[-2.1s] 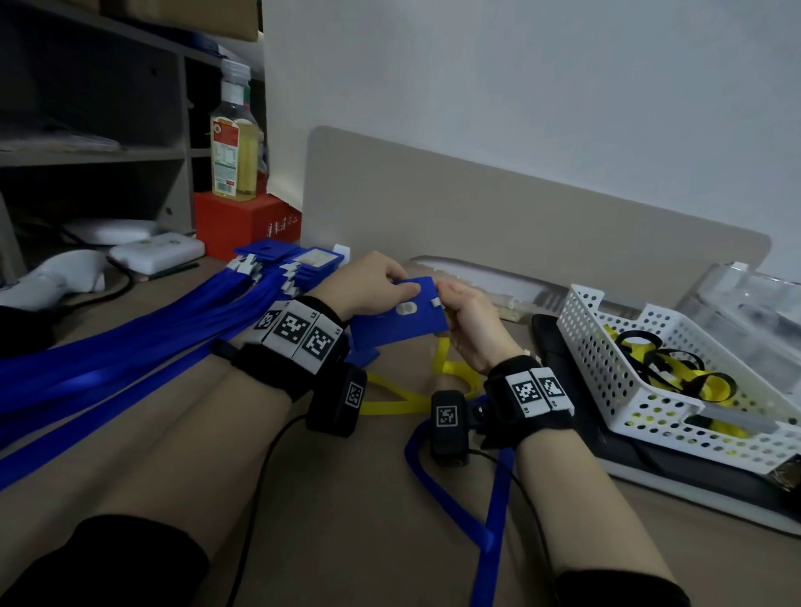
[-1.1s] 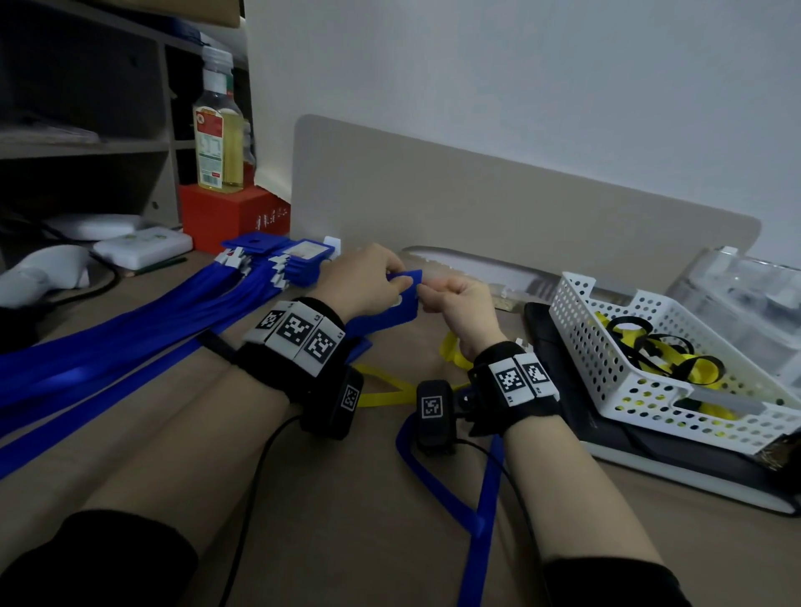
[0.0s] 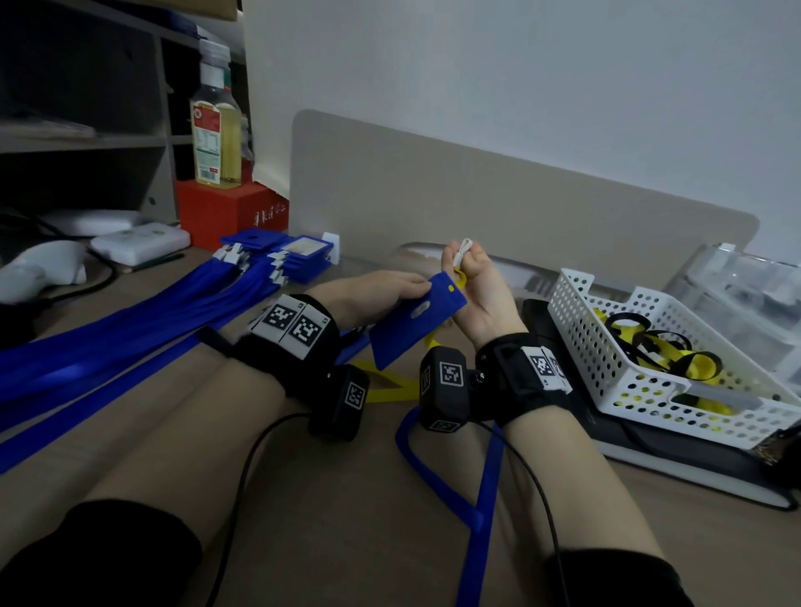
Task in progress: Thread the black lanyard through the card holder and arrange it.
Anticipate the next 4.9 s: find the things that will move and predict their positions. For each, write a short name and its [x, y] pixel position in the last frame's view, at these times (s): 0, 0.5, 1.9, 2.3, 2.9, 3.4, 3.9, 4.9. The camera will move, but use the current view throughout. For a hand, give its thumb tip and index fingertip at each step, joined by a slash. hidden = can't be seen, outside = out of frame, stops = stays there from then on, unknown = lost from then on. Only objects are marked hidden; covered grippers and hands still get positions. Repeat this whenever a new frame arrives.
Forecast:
blue card holder: [417, 319] [396, 252] [469, 281] [473, 292] [448, 297] [439, 310] [409, 291] [380, 300]
yellow lanyard: [394, 386] [419, 293] [645, 315] [654, 331] stops
blue lanyard with white clip: [486, 501] [486, 501] [486, 501] [486, 501] [486, 501] [497, 450] [490, 465] [420, 366]
left hand: [428, 286]/[443, 301] [388, 220]/[409, 239] [454, 250]/[475, 260] [458, 265]/[480, 268] [438, 275]/[451, 278] [436, 286]/[448, 291] [406, 253]/[424, 288] [398, 275]/[403, 307]
right hand: [453, 251]/[462, 236] [432, 252]/[403, 273] [643, 283]/[638, 287] [617, 296]/[653, 285] [501, 332]/[515, 324] [499, 336]/[505, 333] [448, 279]/[453, 289] [416, 289]/[407, 279]

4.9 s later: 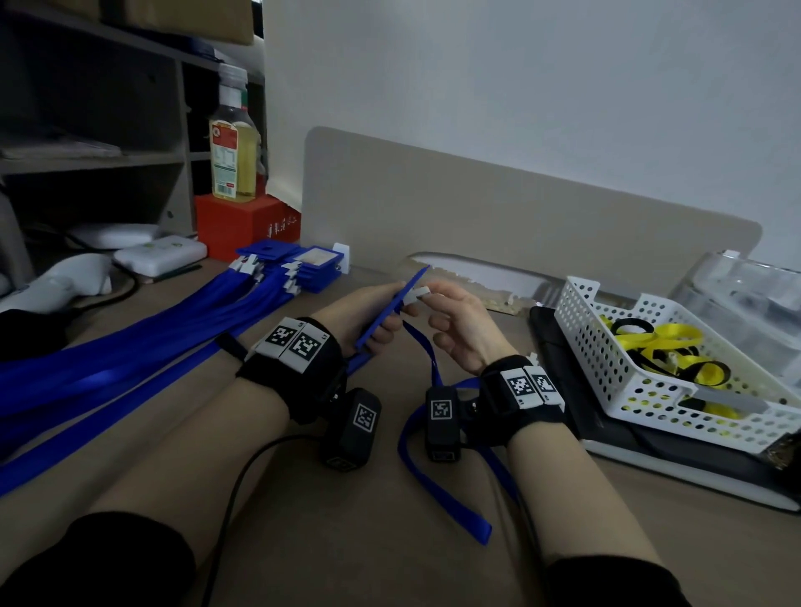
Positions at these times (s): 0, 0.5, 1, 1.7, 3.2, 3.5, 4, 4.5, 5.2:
blue card holder: [392, 308] [400, 312] [397, 310] [401, 317] [384, 316] [378, 315] [380, 312] [379, 323] [402, 234]
blue lanyard with white clip: [434, 369] [432, 370] [429, 370] [427, 371] [420, 372] [419, 372] [413, 374] [417, 379] [461, 438]
left hand: [409, 284]/[415, 315] [415, 289]/[411, 310] [408, 289]/[405, 306] [416, 295]/[409, 312] [397, 268]/[392, 289] [388, 266]/[382, 289] [392, 264]/[385, 289] [407, 282]/[399, 288] [357, 220]/[379, 255]
right hand: [426, 297]/[417, 287] [428, 289]/[416, 294] [419, 301]/[413, 292] [424, 293]/[417, 295] [419, 293]/[421, 293] [416, 292]/[410, 295] [417, 288]/[419, 307] [406, 301]/[412, 320] [417, 245]/[405, 251]

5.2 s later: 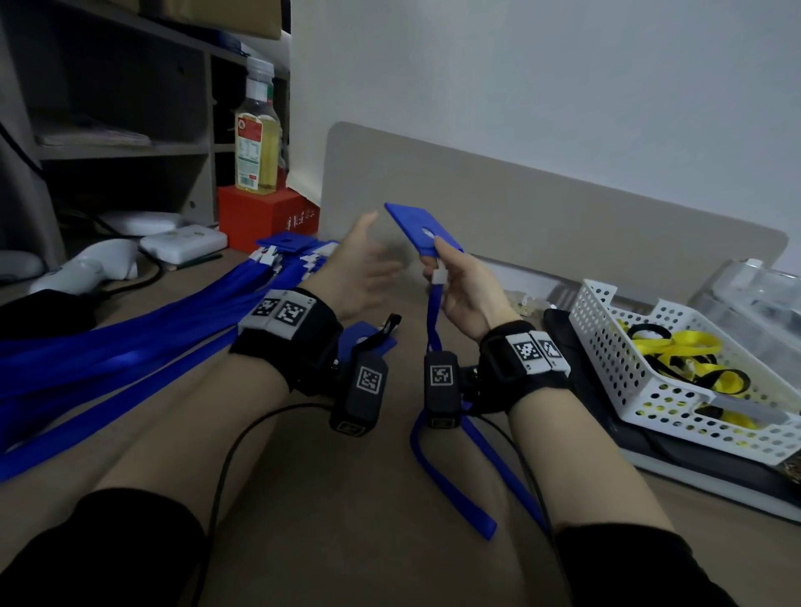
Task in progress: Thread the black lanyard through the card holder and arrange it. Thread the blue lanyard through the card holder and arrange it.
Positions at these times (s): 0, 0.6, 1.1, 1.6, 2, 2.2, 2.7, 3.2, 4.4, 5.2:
blue card holder: [423, 230] [406, 211] [321, 205] [292, 216] [277, 236] [274, 236] [288, 237] stops
blue lanyard with white clip: [476, 432] [345, 390] [176, 252] [138, 293] [142, 310] [148, 304] hidden hidden hidden hidden
blue card holder: [364, 339] [364, 339] [364, 339] [364, 339] [364, 339] [364, 339] [364, 339] [372, 355] [402, 301] [432, 319]
black lanyard: [387, 329] [387, 329] [387, 329] [387, 329] [387, 329] [387, 329] [387, 329] [353, 380] [420, 358] [379, 352]
left hand: [379, 214]/[398, 250] [329, 233]/[332, 258] [144, 256]/[140, 280] [42, 302]/[36, 322] [56, 295]/[36, 315] [80, 281]/[55, 306] [302, 286]/[290, 299] [378, 334]/[366, 329] [417, 289]/[412, 296] [451, 285]/[461, 294]
right hand: [436, 242]/[424, 247] [377, 223]/[380, 225] [303, 219]/[312, 224] [285, 231]/[298, 231] [281, 248]/[303, 252] [287, 235]/[297, 243] [347, 253]/[358, 256] [390, 326]/[388, 324] [430, 296]/[436, 306] [497, 262]/[485, 260]

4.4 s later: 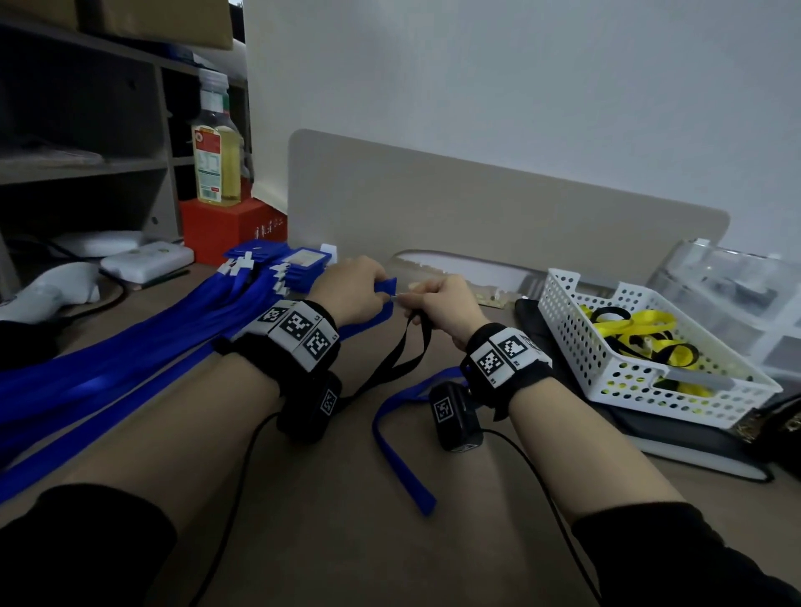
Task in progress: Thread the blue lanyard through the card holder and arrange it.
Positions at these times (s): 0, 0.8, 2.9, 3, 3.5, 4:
blue card holder: [376, 304] [405, 320] [461, 297] [460, 298] [439, 312] [425, 330]
black lanyard: [394, 359] [356, 357] [632, 323] stops
blue lanyard with white clip: [379, 432] [379, 432] [379, 432] [379, 432] [379, 432] [399, 387]
left hand: [388, 292]/[384, 299] [419, 286]/[430, 294] [465, 265]/[469, 274] [467, 266]/[469, 274] [450, 285]/[452, 292] [446, 304]/[438, 315]
right hand: [401, 297]/[407, 307] [464, 260]/[453, 258] [628, 300]/[638, 301] [625, 285]/[633, 287] [515, 331]/[517, 333] [499, 344]/[502, 350]

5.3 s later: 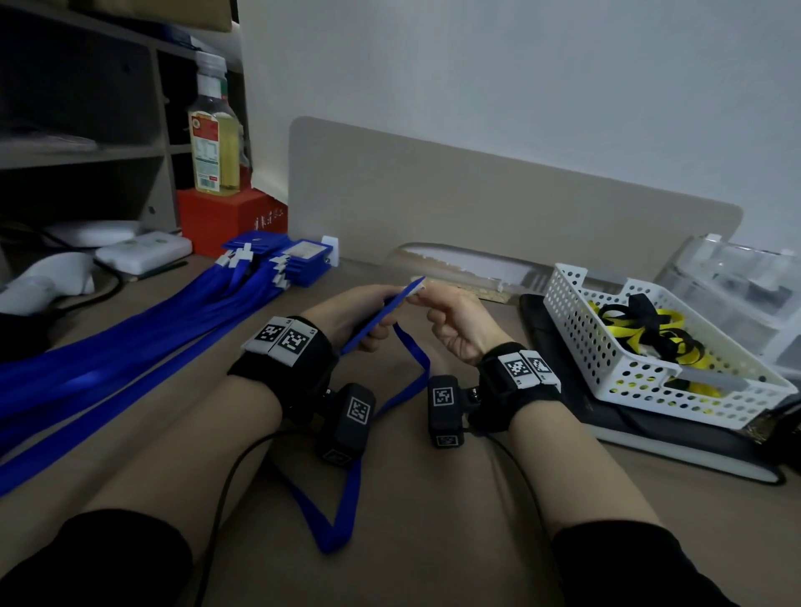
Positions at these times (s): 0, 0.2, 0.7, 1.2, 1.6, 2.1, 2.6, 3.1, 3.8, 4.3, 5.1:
blue card holder: [382, 317] [384, 317] [383, 319] [381, 308] [382, 319] [372, 319] [370, 316] [364, 329] [421, 230] [392, 224] [313, 233]
blue lanyard with white clip: [388, 404] [388, 406] [388, 408] [376, 417] [373, 422] [371, 424] [370, 426] [363, 449] [365, 438] [281, 390] [148, 299]
left hand: [406, 288]/[400, 306] [405, 294]/[399, 311] [404, 296]/[397, 312] [388, 261]/[394, 282] [402, 271]/[402, 284] [391, 273]/[391, 283] [386, 269]/[385, 281] [403, 287]/[400, 274] [417, 240]/[424, 262] [321, 256]/[329, 282] [55, 316]/[51, 348]
right hand: [421, 293]/[412, 290] [419, 296]/[417, 293] [419, 300]/[419, 295] [437, 288]/[441, 284] [421, 294]/[424, 287] [413, 298]/[409, 289] [410, 288]/[397, 287] [388, 313]/[382, 319] [413, 255]/[420, 256] [381, 238]/[388, 238] [292, 245]/[315, 243]

